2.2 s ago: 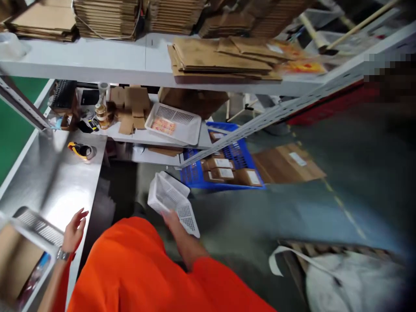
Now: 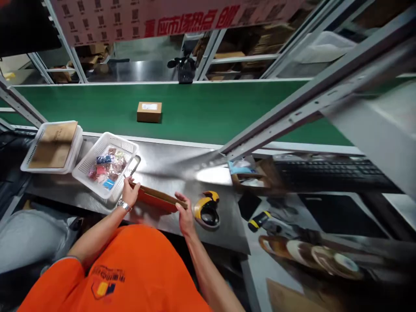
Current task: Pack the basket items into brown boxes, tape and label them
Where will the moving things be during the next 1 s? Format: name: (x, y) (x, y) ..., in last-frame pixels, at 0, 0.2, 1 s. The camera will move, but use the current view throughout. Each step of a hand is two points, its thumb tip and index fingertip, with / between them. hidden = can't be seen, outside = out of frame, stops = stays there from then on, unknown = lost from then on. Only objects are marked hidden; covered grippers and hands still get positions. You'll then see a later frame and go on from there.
folding brown cardboard box: (157, 198) (164, 194) (149, 194)
left hand: (139, 183)/(133, 178) (149, 193)/(141, 178) (149, 211)/(142, 188)
right hand: (175, 202)/(175, 195) (173, 201)/(171, 189) (154, 194)/(159, 190)

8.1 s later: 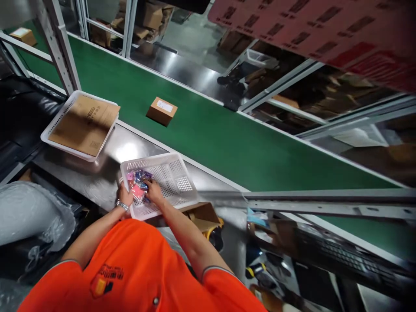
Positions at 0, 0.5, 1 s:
white plastic basket: (159, 183) (148, 181) (148, 179)
folding brown cardboard box: (202, 216) (202, 216) (223, 249)
bunch of small colorful packets: (140, 185) (167, 197) (202, 213)
left hand: (129, 191)/(129, 180) (126, 183)/(118, 169) (182, 230)/(185, 210)

